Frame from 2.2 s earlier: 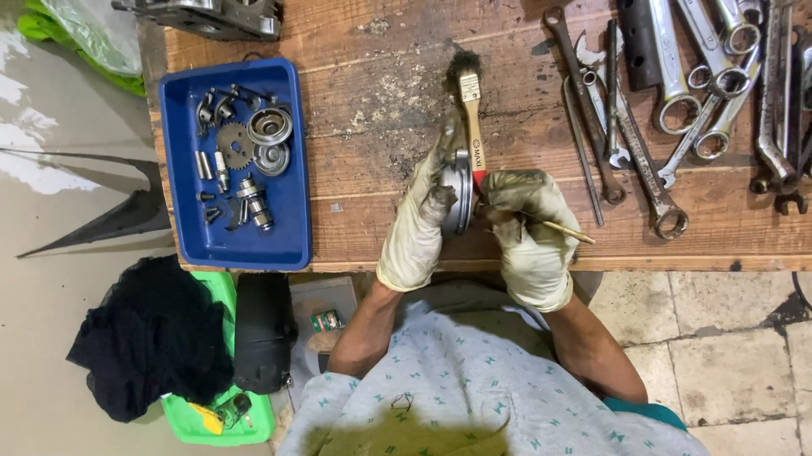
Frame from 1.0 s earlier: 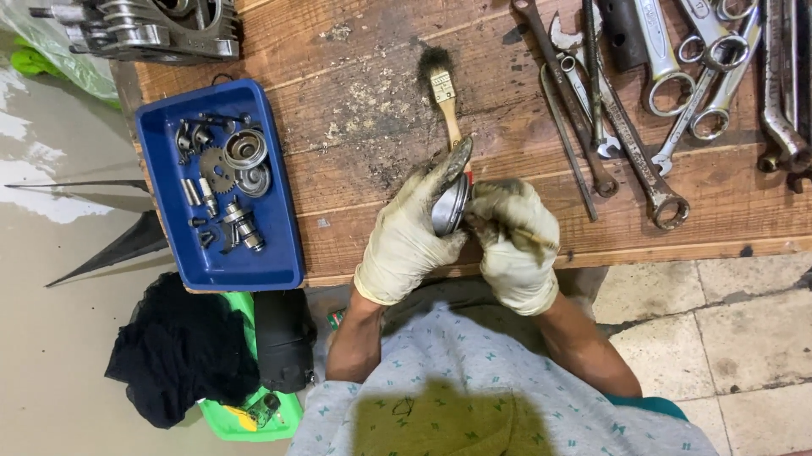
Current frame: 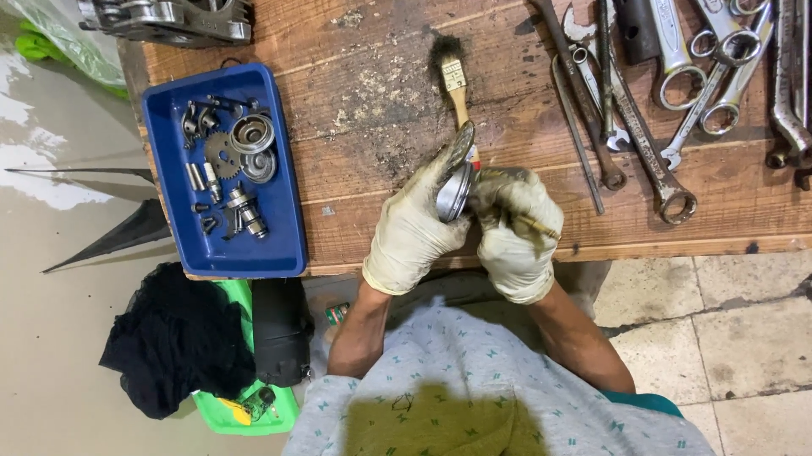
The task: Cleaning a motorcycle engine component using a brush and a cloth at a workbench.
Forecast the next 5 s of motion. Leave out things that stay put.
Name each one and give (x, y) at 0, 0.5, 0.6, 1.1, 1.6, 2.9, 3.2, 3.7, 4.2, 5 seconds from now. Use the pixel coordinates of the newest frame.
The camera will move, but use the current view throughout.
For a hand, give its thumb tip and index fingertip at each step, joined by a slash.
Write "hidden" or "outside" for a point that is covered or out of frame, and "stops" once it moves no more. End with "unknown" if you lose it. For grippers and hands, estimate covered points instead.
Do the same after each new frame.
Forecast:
round silver metal engine cover: (454, 191) (454, 193) (453, 193) (452, 192) (448, 211) (441, 195) (443, 196) (444, 199) (438, 198) (446, 205)
thin brass-handled pick tool: (532, 224) (528, 222) (529, 219) (523, 236) (536, 205) (532, 197) (531, 200) (518, 221) (514, 214) (520, 240)
left hand: (469, 216)/(458, 146) (477, 216)/(468, 142) (477, 215)/(464, 143) (466, 225)/(456, 149) (468, 266)/(446, 165) (462, 240)/(437, 159) (471, 232)/(458, 161) (460, 289)/(450, 154) (470, 249)/(442, 136) (469, 244)/(450, 149)
right hand: (475, 190)/(477, 199) (484, 167)/(483, 176) (482, 172)/(483, 178) (474, 204)/(474, 202) (476, 184)/(486, 192) (472, 180)/(480, 175) (473, 178)/(479, 175) (465, 186)/(469, 191) stops

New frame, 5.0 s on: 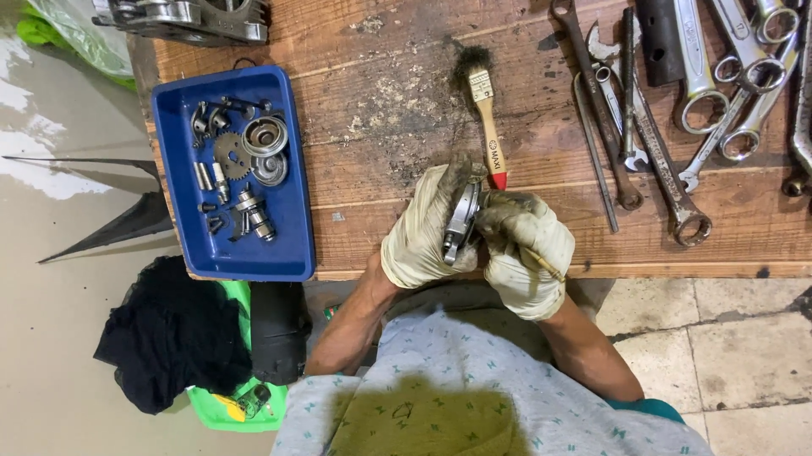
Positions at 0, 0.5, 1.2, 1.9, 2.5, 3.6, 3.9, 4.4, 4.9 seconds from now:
round silver metal engine cover: (462, 218) (458, 218) (459, 220) (457, 218) (458, 220) (454, 218) (447, 205) (445, 205) (441, 201)
thin brass-handled pick tool: (538, 258) (525, 269) (543, 235) (531, 258) (534, 240) (544, 211) (536, 212) (521, 251) (513, 244)
left hand: (483, 258)/(470, 162) (479, 249)/(462, 154) (480, 240)/(467, 164) (481, 254)/(462, 160) (485, 246)/(468, 162) (479, 285)/(475, 148) (471, 236)/(462, 150) (452, 238)/(465, 155) (461, 236)/(459, 152)
right hand: (482, 205)/(487, 208) (484, 209)/(483, 217) (488, 204)/(481, 216) (485, 236)/(487, 235) (494, 186)/(497, 190) (478, 200)/(491, 195) (471, 195)/(482, 192) (465, 189)/(469, 191) (464, 188)/(467, 193)

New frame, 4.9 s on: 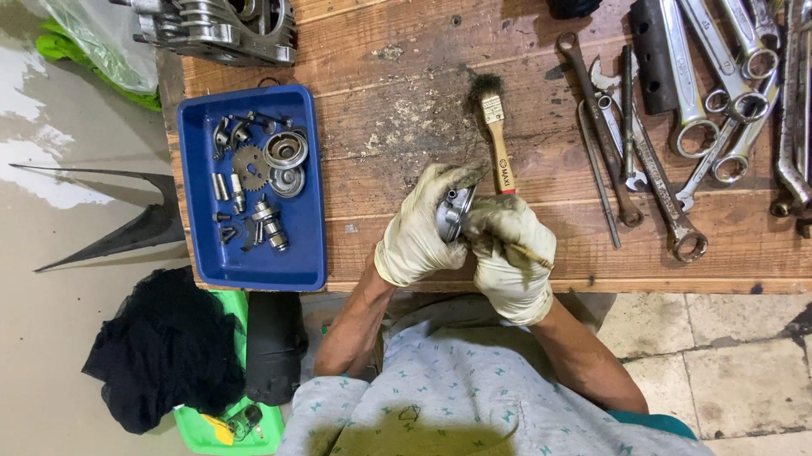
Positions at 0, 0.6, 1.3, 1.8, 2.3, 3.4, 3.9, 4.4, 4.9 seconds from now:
round silver metal engine cover: (453, 212) (454, 211) (454, 206) (455, 206) (462, 203) (443, 222) (414, 216) (409, 209) (454, 213)
thin brass-handled pick tool: (524, 251) (529, 229) (512, 249) (517, 235) (534, 233) (575, 203) (532, 239) (557, 232) (548, 244)
left hand: (471, 245)/(472, 165) (475, 243)/(469, 165) (476, 247)/(469, 162) (467, 239)/(463, 164) (478, 253)/(472, 159) (457, 254)/(451, 165) (467, 259)/(446, 172) (468, 249)/(436, 167) (476, 243)/(451, 165)
right hand: (477, 197)/(480, 203) (478, 201)/(489, 202) (469, 212)/(465, 227) (479, 210)/(474, 221) (474, 214)/(475, 221) (502, 187)/(515, 175) (495, 201)/(493, 198) (503, 196)/(516, 188) (484, 220)/(497, 208)

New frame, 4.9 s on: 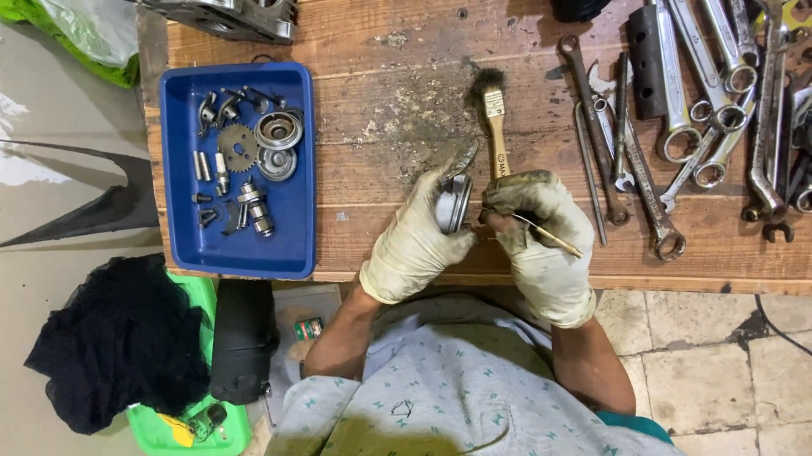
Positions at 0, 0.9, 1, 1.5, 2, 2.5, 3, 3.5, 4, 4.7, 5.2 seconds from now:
round silver metal engine cover: (453, 204) (461, 210) (461, 207) (463, 194) (468, 199) (467, 201) (465, 200) (436, 197) (290, 248) (281, 218) (265, 215)
thin brass-handled pick tool: (549, 236) (543, 218) (539, 226) (532, 235) (545, 230) (548, 205) (507, 265) (526, 254) (536, 249) (520, 243) (544, 245)
left hand: (473, 234)/(453, 156) (476, 249)/(473, 161) (480, 245)/(476, 163) (470, 243)/(471, 149) (481, 240)/(478, 157) (487, 244)/(481, 157) (481, 176)/(484, 148) (435, 166)/(442, 136) (266, 265)/(282, 195) (279, 218)/(295, 198) (246, 209)/(235, 180)
right hand: (487, 210)/(501, 199) (483, 195)/(493, 194) (470, 207)/(482, 206) (470, 220)/(478, 216) (486, 204)/(492, 209) (490, 192)/(499, 190) (463, 225)/(461, 224) (491, 234)/(491, 233) (490, 225)/(494, 225) (487, 223)/(482, 221) (501, 218)/(498, 217)

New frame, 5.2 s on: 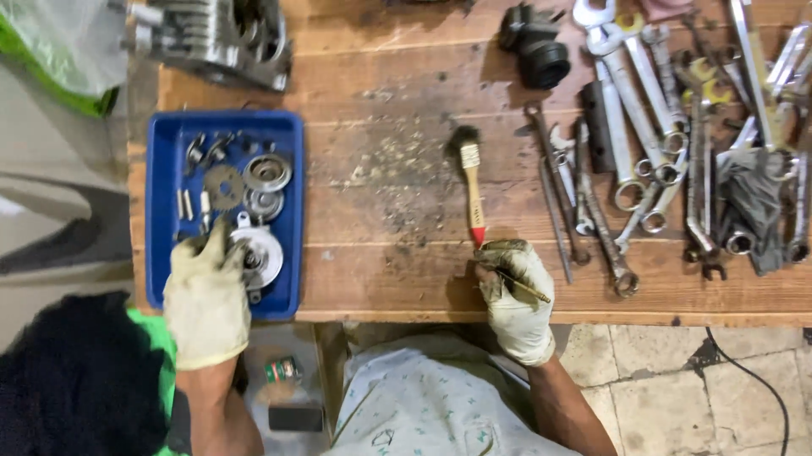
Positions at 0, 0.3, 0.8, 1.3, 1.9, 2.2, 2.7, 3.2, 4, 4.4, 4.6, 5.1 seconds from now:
thin brass-handled pick tool: (523, 286) (539, 283) (530, 274) (534, 269) (477, 192) hidden hidden hidden hidden hidden hidden hidden
wooden paintbrush with red tip: (472, 185) (472, 185) (472, 185) (472, 185) (470, 183) (474, 183) (517, 173) (509, 165) (495, 151) (518, 178) stops
pink cloth: (666, 8) (666, 8) (666, 8) (666, 8) (666, 8) (666, 8) (666, 8) (666, 8) (666, 8) (666, 8) (666, 8) outside
left hand: (234, 252)/(223, 223) (235, 250)/(213, 231) (235, 246)/(219, 218) (299, 268)/(270, 229) (410, 249)/(389, 197) (440, 260)/(418, 204) (464, 296)/(464, 233) (400, 264)/(385, 225) (388, 269)/(357, 205) (437, 334)/(421, 266) (402, 317)/(383, 264) (392, 255)/(370, 210)
right hand: (483, 261)/(480, 260) (500, 257)/(498, 256) (506, 261)/(512, 237) (511, 261)/(508, 241) (476, 220)/(484, 212) (467, 211)/(479, 200) (501, 217)/(522, 201) (394, 163)/(407, 132) (489, 217)/(480, 184) (571, 212)/(575, 169) (746, 128)/(731, 90) outside

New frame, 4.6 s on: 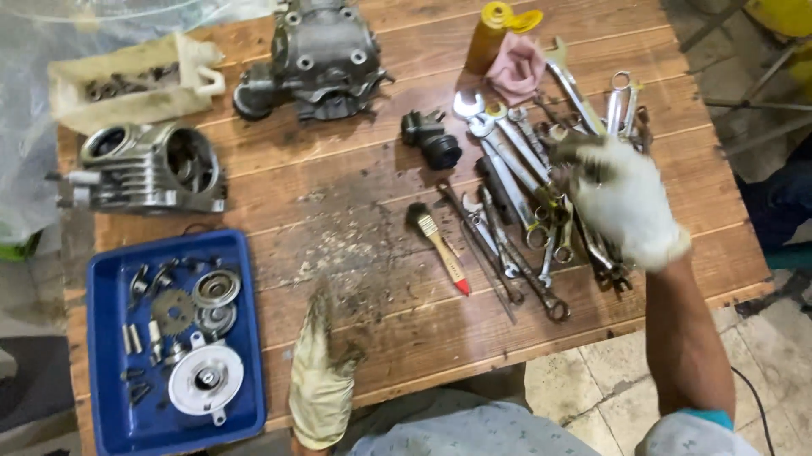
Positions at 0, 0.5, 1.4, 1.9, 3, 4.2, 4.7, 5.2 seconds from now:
round silver metal engine cover: (206, 379) (206, 379) (206, 379) (206, 379) (154, 435) (329, 368) (355, 370) (339, 347)
pink cloth: (515, 68) (491, 64) (394, 376) (357, 384) (346, 381) (365, 322) (369, 376) (346, 356)
left hand: (360, 409)/(328, 363) (335, 351)/(303, 315) (373, 366)/(370, 342) outside/(305, 398) (204, 455)/outside (300, 382)/(316, 349) (351, 367)/(359, 358) (345, 348)/(341, 328)
right hand: (567, 178)/(547, 155) (533, 41)/(529, 36) (390, 355)/(385, 337) (379, 334)/(371, 311) (348, 354)/(342, 332) (345, 306)/(336, 287) (330, 316)/(336, 323) (333, 348)/(324, 333)

